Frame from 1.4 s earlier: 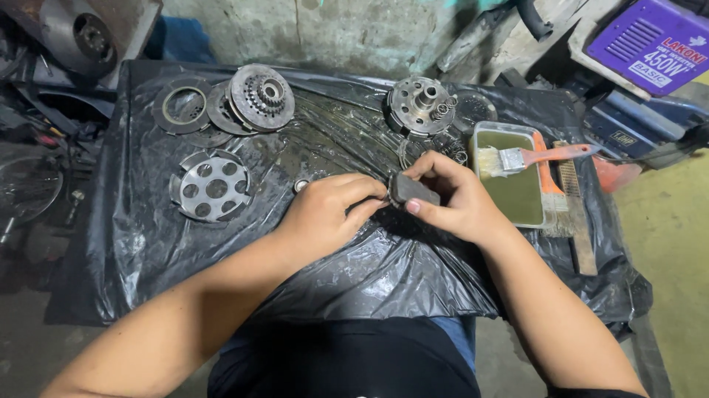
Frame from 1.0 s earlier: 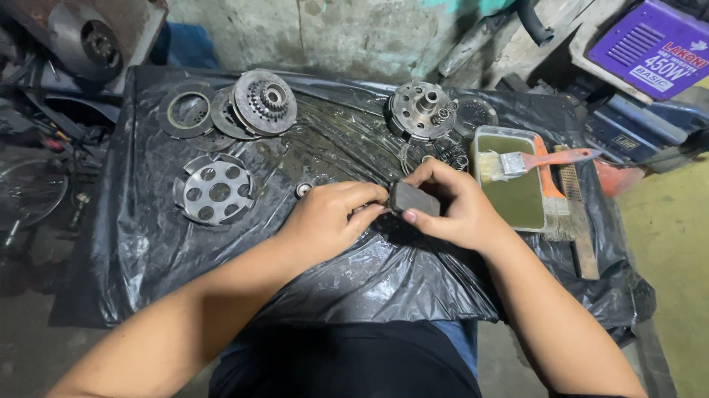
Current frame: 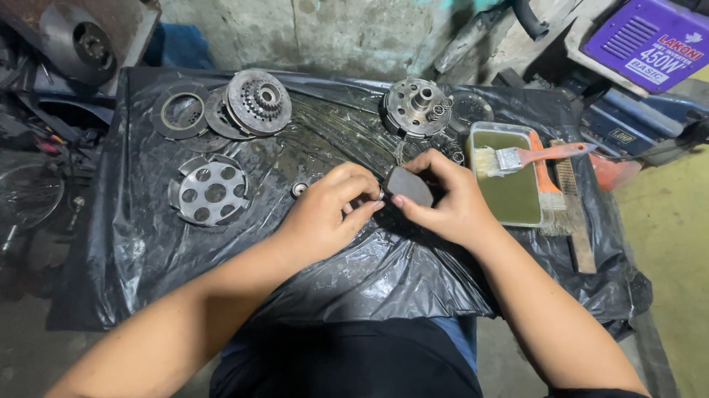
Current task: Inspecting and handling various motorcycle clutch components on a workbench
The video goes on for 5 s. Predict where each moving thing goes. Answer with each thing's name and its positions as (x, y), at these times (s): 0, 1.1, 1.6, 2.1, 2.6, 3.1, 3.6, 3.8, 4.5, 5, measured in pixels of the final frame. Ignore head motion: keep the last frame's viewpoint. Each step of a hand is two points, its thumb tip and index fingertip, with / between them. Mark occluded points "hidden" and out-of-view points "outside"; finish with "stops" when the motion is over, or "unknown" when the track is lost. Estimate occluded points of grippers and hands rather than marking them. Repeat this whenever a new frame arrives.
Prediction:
dark grey sanding block: (409, 187) (405, 202) (409, 190) (406, 202) (407, 197) (415, 183) (404, 198) (406, 193) (400, 202) (402, 199)
small shiny metal bushing: (380, 196) (376, 197) (380, 194) (378, 199) (378, 198) (375, 177) (378, 184) stops
left hand: (375, 204)/(377, 200) (373, 203)/(375, 200) (375, 203)/(375, 200) (373, 204)/(377, 201) (375, 202)/(376, 200) (369, 183)/(371, 171) (372, 186)/(375, 175) (372, 186)/(376, 174) (372, 183)/(375, 173) (372, 185)/(378, 179)
right hand: (396, 202)/(407, 173) (395, 219)/(402, 187) (396, 204)/(407, 174) (393, 220)/(404, 189) (395, 213)/(405, 181) (409, 194)/(417, 162) (392, 214)/(404, 180) (393, 206)/(406, 177) (387, 214)/(399, 188) (389, 213)/(402, 186)

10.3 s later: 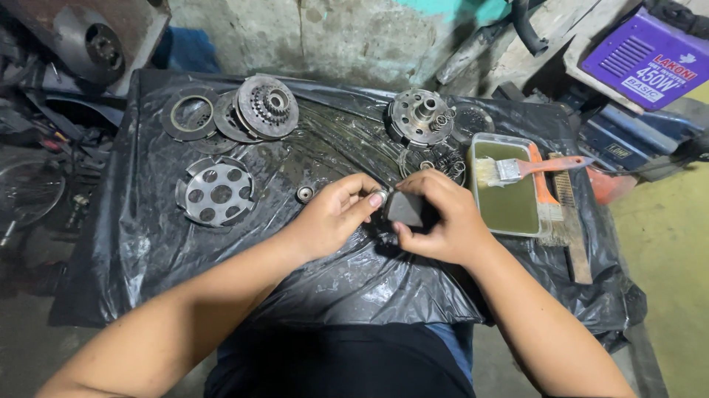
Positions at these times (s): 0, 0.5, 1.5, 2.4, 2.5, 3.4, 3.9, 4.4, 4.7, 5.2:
dark grey sanding block: (405, 209) (406, 210) (406, 211) (407, 202) (408, 198) (408, 195) (402, 209) (406, 201) (407, 206) (408, 198)
right hand: (392, 221)/(403, 197) (393, 224)/(400, 197) (392, 223)/(402, 199) (394, 214)/(402, 188) (396, 209)/(405, 182) (398, 208)/(402, 178) (393, 225)/(393, 194) (396, 217)/(395, 184) (396, 221)/(396, 190) (397, 211)/(400, 181)

